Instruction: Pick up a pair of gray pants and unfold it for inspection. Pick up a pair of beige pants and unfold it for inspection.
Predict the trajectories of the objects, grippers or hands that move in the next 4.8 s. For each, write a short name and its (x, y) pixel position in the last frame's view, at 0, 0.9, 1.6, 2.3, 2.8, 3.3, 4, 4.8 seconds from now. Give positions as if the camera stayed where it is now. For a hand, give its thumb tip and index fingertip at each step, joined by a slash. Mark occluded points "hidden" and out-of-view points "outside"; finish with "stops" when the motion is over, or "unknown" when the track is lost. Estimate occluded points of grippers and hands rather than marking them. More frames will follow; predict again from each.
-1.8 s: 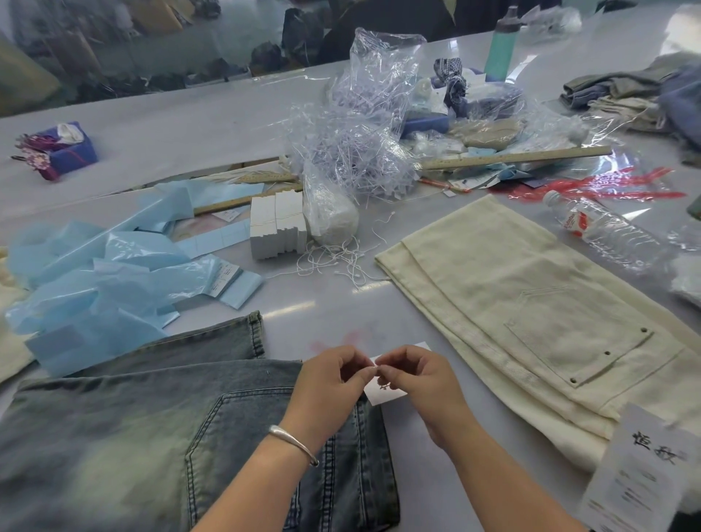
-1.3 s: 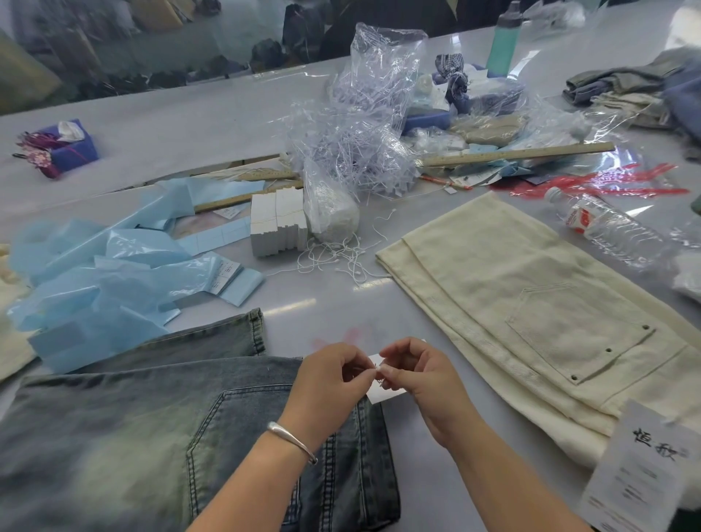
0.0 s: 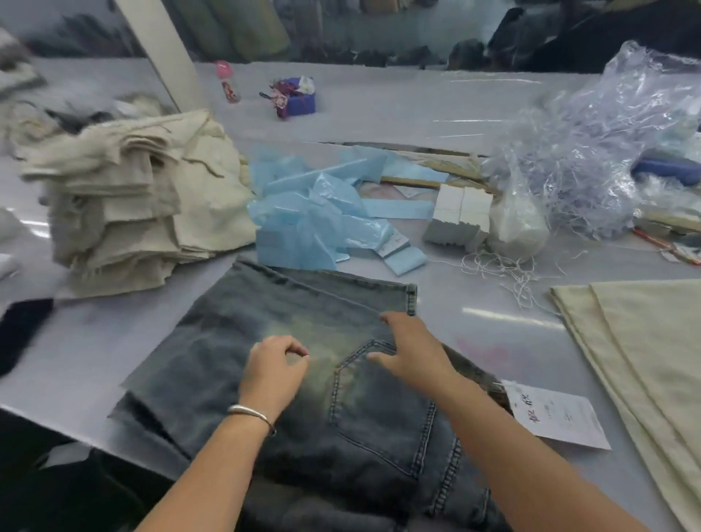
faded gray jeans: (318, 384) (207, 414) (301, 344) outside outside outside hidden hidden
white hang tag with string: (554, 415) (462, 412) hidden hidden hidden hidden hidden hidden
beige pants: (142, 140) (142, 140) (142, 140) (142, 140) (142, 140) (142, 140) (158, 156) (168, 146)
crumpled blue backing paper: (312, 211) (312, 211) (312, 211) (312, 211) (312, 211) (312, 211) (328, 231) (341, 221)
left hand: (307, 358)/(306, 357) (146, 396)/(143, 402) (243, 309)/(204, 317) outside (652, 397)/(646, 370) (408, 327)/(419, 329) (122, 155)/(91, 118) (92, 118)/(103, 117)
right hand: (364, 351)/(376, 314) (288, 375)/(305, 357) (454, 302)/(499, 268) outside outside (488, 364)/(485, 348) (275, 257)/(278, 232) (254, 234)/(258, 220)

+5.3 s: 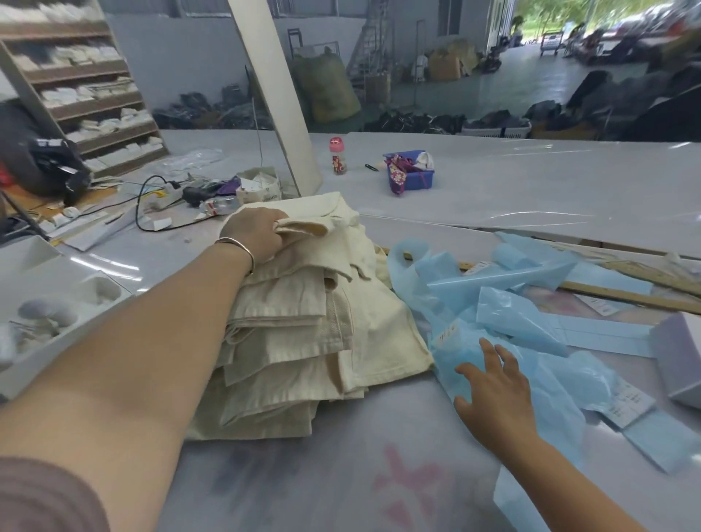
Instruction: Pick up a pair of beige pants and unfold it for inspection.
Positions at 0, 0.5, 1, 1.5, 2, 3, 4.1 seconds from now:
beige pants: (305, 222) (313, 313) (336, 355) (328, 355) (328, 372) outside (632, 531)
crumpled blue backing paper: (498, 329) (514, 314) stops
left hand: (277, 230)/(288, 220) (329, 355)/(305, 328) (223, 360)/(237, 340) (133, 381)/(158, 357) unknown
right hand: (455, 388)/(453, 363) (355, 316)/(350, 311) (388, 310)/(365, 311) (402, 377)/(360, 359) outside unknown

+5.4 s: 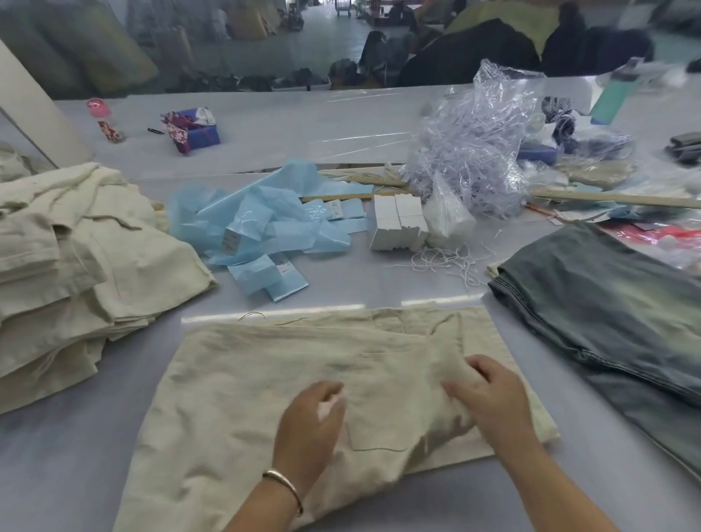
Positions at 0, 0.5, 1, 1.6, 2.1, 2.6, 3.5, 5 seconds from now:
beige pants: (329, 406) (324, 407) (317, 410) (315, 411) (314, 407) (317, 410) (337, 400) (337, 400)
blue strip of printed labels: (334, 210) (334, 210) (334, 210) (334, 210) (334, 210) (334, 210) (334, 210) (317, 207)
left hand: (341, 401)/(349, 390) (396, 362)/(405, 384) (418, 389)/(396, 344) (381, 377)/(392, 385) (388, 406)/(400, 403) (396, 393)/(399, 408) (315, 290)/(303, 269) (304, 258)/(298, 244)
right hand: (440, 385)/(453, 382) (424, 385)/(410, 397) (431, 374)/(439, 372) (416, 392)/(410, 384) (417, 396)/(414, 389) (451, 365)/(460, 374) (344, 230)/(348, 212) (318, 210)/(328, 210)

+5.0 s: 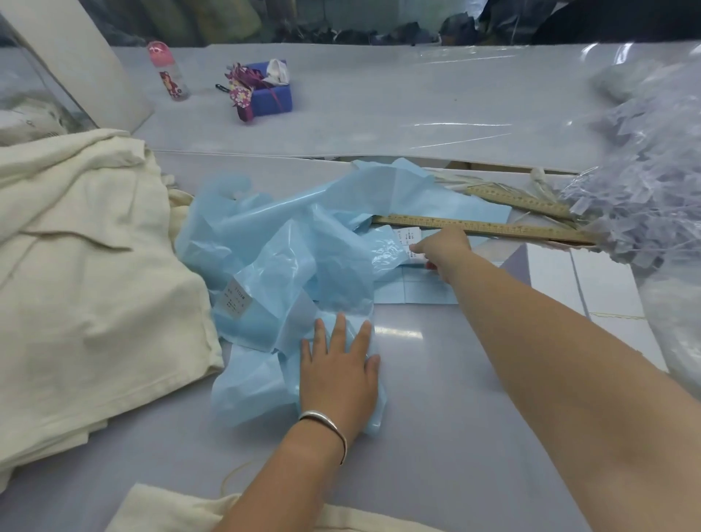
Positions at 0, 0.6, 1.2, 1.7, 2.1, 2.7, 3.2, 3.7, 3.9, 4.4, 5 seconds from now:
crumpled blue backing paper: (290, 280) (287, 282) (280, 290) stops
blue strip of printed labels: (409, 243) (391, 256) (442, 387) (433, 403) (452, 432) (451, 442) (422, 368) (482, 433) stops
small printed size sticker: hidden hidden hidden hidden hidden (456, 458) outside outside outside outside outside
left hand: (371, 349)/(365, 312) (368, 349)/(365, 314) (392, 378)/(391, 364) (421, 476)/(416, 389) (436, 451)/(438, 399) (409, 472)/(422, 371) (387, 384)/(344, 313) outside outside outside (683, 454)/(687, 477)
right hand: (408, 248)/(424, 249) (385, 275)/(390, 226) (456, 431)/(486, 395) (446, 487)/(452, 436) (460, 497)/(460, 475) (454, 454)/(454, 458) outside outside unknown

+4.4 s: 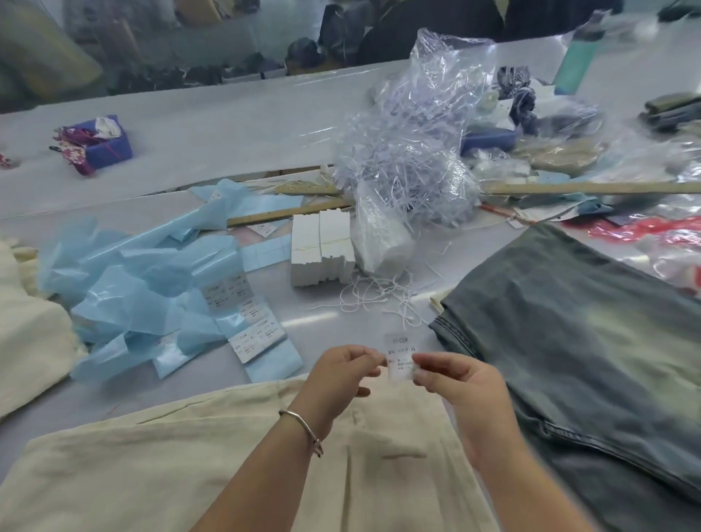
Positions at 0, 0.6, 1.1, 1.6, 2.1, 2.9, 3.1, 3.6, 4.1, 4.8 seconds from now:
beige pants: (263, 466) (263, 466) (263, 466) (231, 479) (220, 493) (253, 410) stops
small printed size sticker: (400, 356) (392, 315) (380, 332) (361, 338) (342, 340) (245, 263) (265, 213) (262, 225) (227, 240) (237, 241)
banded stack of white hang tags: (322, 248) (322, 248) (322, 248) (322, 248) (322, 248) (327, 244) (323, 242) (317, 240) (310, 253) (302, 255)
left hand: (378, 351)/(383, 353) (346, 291)/(350, 301) (302, 248)/(301, 251) (334, 390)/(318, 369) (319, 434)/(315, 421) (274, 297)/(249, 263) (296, 254)/(263, 217) (315, 240)/(263, 228) (279, 266)/(233, 241) (287, 283)/(241, 242)
right hand: (412, 377)/(413, 358) (402, 331)/(402, 317) (391, 342)/(390, 331) (373, 346)/(370, 339) (357, 350)/(351, 338) (297, 265)/(361, 242) (321, 243)/(355, 248) (320, 245)/(336, 241) (303, 282)/(309, 258) (308, 270)/(312, 263)

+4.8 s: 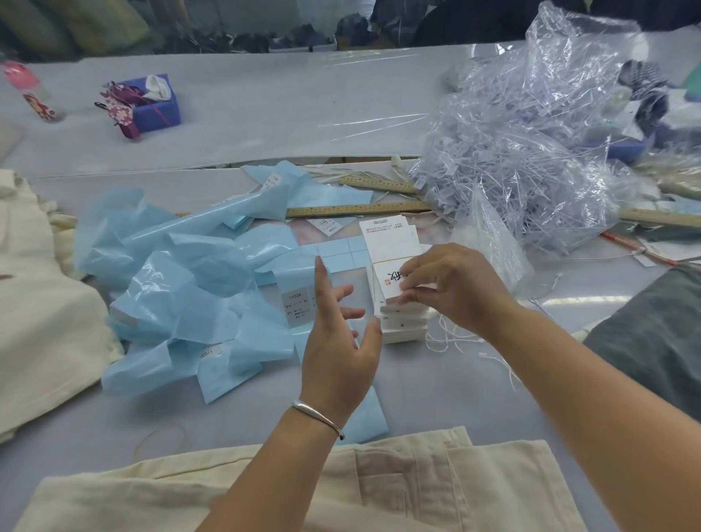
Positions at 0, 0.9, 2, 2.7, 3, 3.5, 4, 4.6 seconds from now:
small printed size sticker: (318, 255) (334, 217) (384, 205) (394, 210) (393, 210) (394, 218) (336, 221) (430, 405)
white hang tag with black characters: (394, 263) (401, 276) (411, 277) (408, 281) (410, 281) (420, 284) (490, 357) outside
left hand: (375, 315)/(323, 256) (372, 291)/(335, 226) (440, 314)/(386, 207) (433, 322)/(389, 214) (432, 320)/(389, 213) (430, 320)/(391, 216) (360, 306)/(343, 226) outside/(430, 391)
right hand: (402, 301)/(408, 292) (427, 266)/(422, 272) (439, 276)/(433, 291) (422, 291)/(417, 292) (439, 284)/(436, 296) (467, 285)/(458, 303) (509, 349)/(516, 344) (618, 477)/(613, 466)

